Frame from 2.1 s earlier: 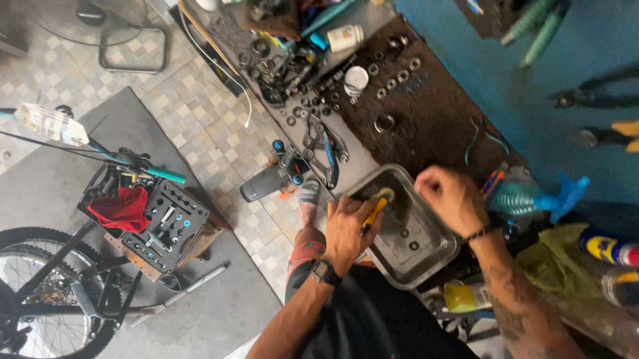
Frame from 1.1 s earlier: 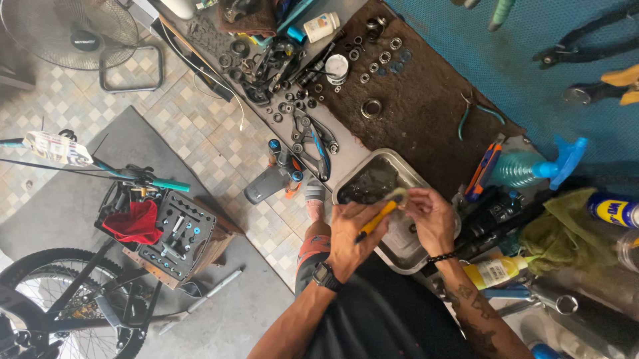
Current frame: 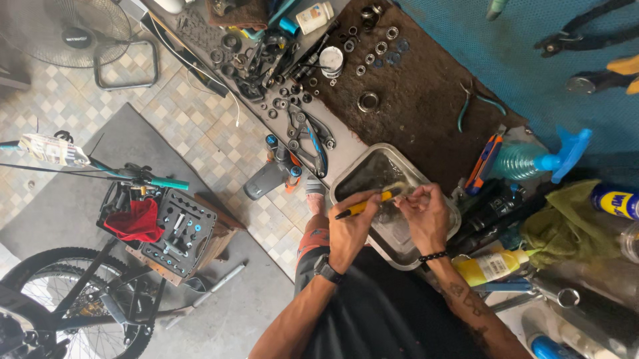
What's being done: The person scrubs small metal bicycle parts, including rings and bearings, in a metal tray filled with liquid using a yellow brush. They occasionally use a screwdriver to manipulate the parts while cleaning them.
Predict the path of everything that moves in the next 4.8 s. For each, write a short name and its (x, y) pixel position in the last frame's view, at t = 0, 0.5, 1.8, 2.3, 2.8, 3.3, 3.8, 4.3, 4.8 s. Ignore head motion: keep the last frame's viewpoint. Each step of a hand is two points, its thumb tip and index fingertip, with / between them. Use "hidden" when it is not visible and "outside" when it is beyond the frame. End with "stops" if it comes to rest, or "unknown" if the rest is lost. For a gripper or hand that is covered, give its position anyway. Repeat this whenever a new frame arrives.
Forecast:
yellow-handled brush: (367, 203) (369, 207) (357, 203) (371, 209) (358, 207) (352, 200) (358, 199) (377, 212) (373, 216)
left hand: (375, 198)/(376, 195) (378, 203)/(379, 199) (366, 201)/(362, 192) (380, 207)/(379, 199) (366, 207)/(364, 197) (355, 193)/(362, 196) (359, 191)/(368, 190) (385, 214)/(383, 198) (379, 215)/(377, 202)
right hand: (397, 201)/(413, 196) (395, 206)/(402, 188) (400, 200)/(401, 192) (391, 206)/(404, 185) (402, 201)/(402, 189) (398, 200)/(399, 191) (399, 193)/(397, 184) (403, 200)/(408, 184) (402, 195)/(408, 184)

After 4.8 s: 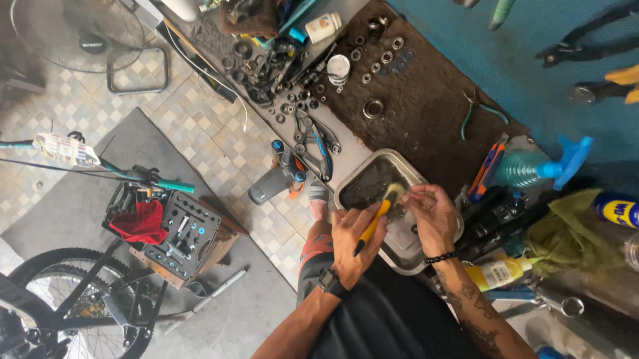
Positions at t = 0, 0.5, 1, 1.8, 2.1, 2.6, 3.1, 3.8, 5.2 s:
yellow-handled brush: (376, 218) (363, 216) (373, 216) (352, 211) (344, 211) (335, 210) (347, 207) (362, 203) (370, 223)
small metal bearing ring: (405, 196) (408, 189) (403, 199) (409, 196) (393, 126) (370, 72) (378, 80) stops
small thin metal ring: hidden hidden hidden hidden hidden hidden hidden (413, 233) (400, 202)
left hand: (383, 217)/(381, 204) (372, 212)/(368, 201) (384, 218)/(383, 202) (362, 209)/(360, 196) (350, 212)/(348, 201) (341, 210)/(339, 200) (354, 210)/(349, 198) (369, 204)/(360, 202) (377, 226)/(377, 209)
right hand: (405, 199)/(412, 189) (412, 192)/(412, 181) (400, 205)/(406, 187) (412, 199)/(412, 190) (391, 127)/(392, 125) (371, 79)/(372, 69) (381, 119)/(384, 112) (414, 236)/(415, 223) (392, 209)/(402, 194)

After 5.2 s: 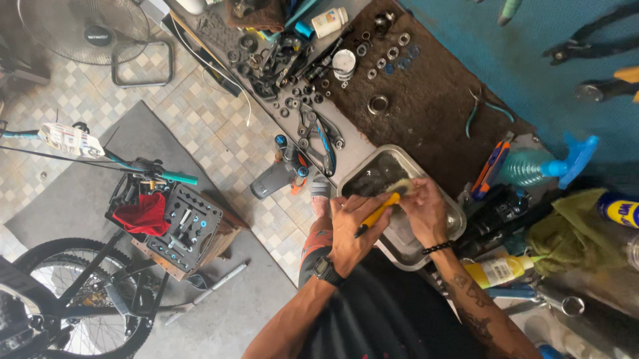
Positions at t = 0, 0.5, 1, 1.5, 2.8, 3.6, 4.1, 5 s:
yellow-handled brush: (378, 211) (377, 210) (371, 215) (370, 209) (376, 209) (371, 197) (376, 207) (363, 205)
left hand: (386, 214)/(387, 197) (384, 212)/(384, 197) (379, 213)/(376, 199) (381, 212)/(381, 196) (384, 212)/(382, 191) (376, 202)/(375, 185) (384, 208)/(385, 192) (371, 207)/(371, 192)

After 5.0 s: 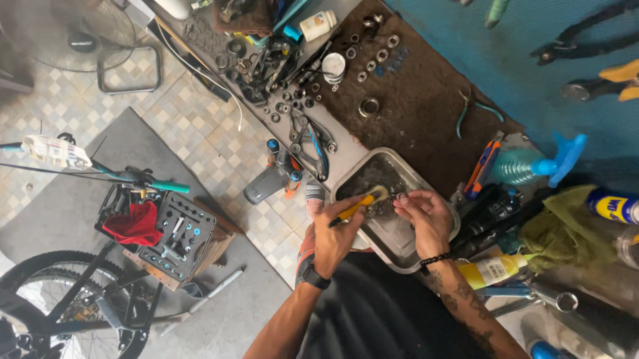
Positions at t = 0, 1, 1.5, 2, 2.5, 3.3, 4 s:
yellow-handled brush: (356, 207) (369, 213) (360, 205) (370, 209) (377, 211) (339, 200) (335, 202)
small thin metal ring: (396, 200) (398, 207) (397, 200) (408, 195) (409, 198) (385, 207) (367, 214)
left hand: (365, 209)/(364, 194) (378, 214)/(378, 201) (371, 203)/(375, 193) (382, 209)/(382, 195) (387, 213)/(388, 195) (346, 198)/(343, 188) (343, 198)/(341, 190)
right hand: (405, 199)/(410, 194) (397, 210)/(407, 196) (402, 198)/(403, 189) (409, 200)/(416, 189) (407, 201)/(411, 186) (382, 220)/(373, 205) (377, 223)/(372, 214)

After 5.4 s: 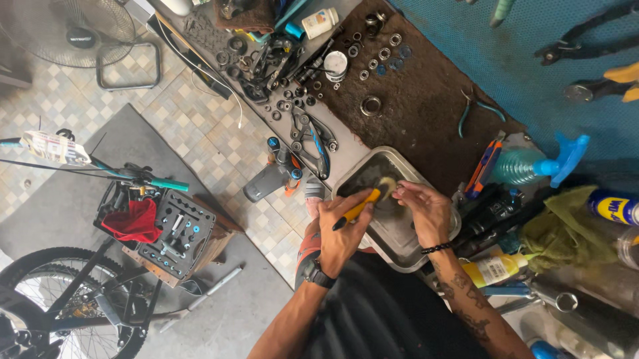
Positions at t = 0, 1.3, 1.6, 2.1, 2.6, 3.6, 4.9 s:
yellow-handled brush: (361, 206) (342, 201) (370, 196) (365, 205) (366, 208) (369, 210) (358, 209)
small thin metal ring: (397, 188) hidden (365, 82) stops
small dark bearing ring: (413, 225) (413, 225) (412, 223) (402, 209) (394, 187) stops
left hand: (372, 207)/(372, 190) (347, 203)/(344, 186) (374, 205)/(376, 185) (373, 207)/(370, 193) (373, 208)/(371, 190) (373, 206)/(370, 192) (368, 210)/(367, 192)
right hand: (401, 193)/(401, 183) (382, 135)/(385, 128) (415, 225)/(416, 215) (401, 211)/(406, 202) (397, 189)/(398, 177) (399, 186)/(403, 174) (398, 193)/(400, 179)

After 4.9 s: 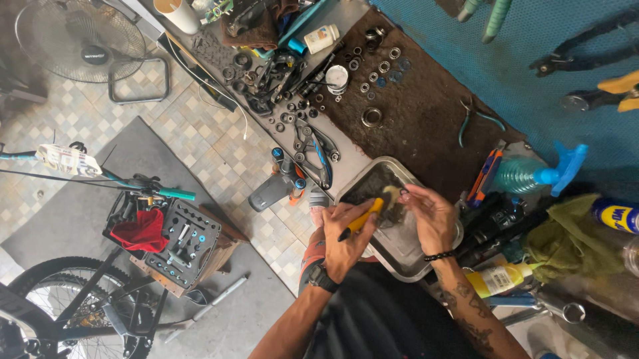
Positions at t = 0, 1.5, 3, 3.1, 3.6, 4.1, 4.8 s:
small dark bearing ring: (403, 191) (401, 203) stops
right hand: (405, 199)/(406, 186) (400, 207)/(405, 197) (404, 215)/(410, 203) (405, 217)/(409, 207) (404, 214)/(404, 204) (401, 209)/(405, 196) (405, 208)/(409, 196)

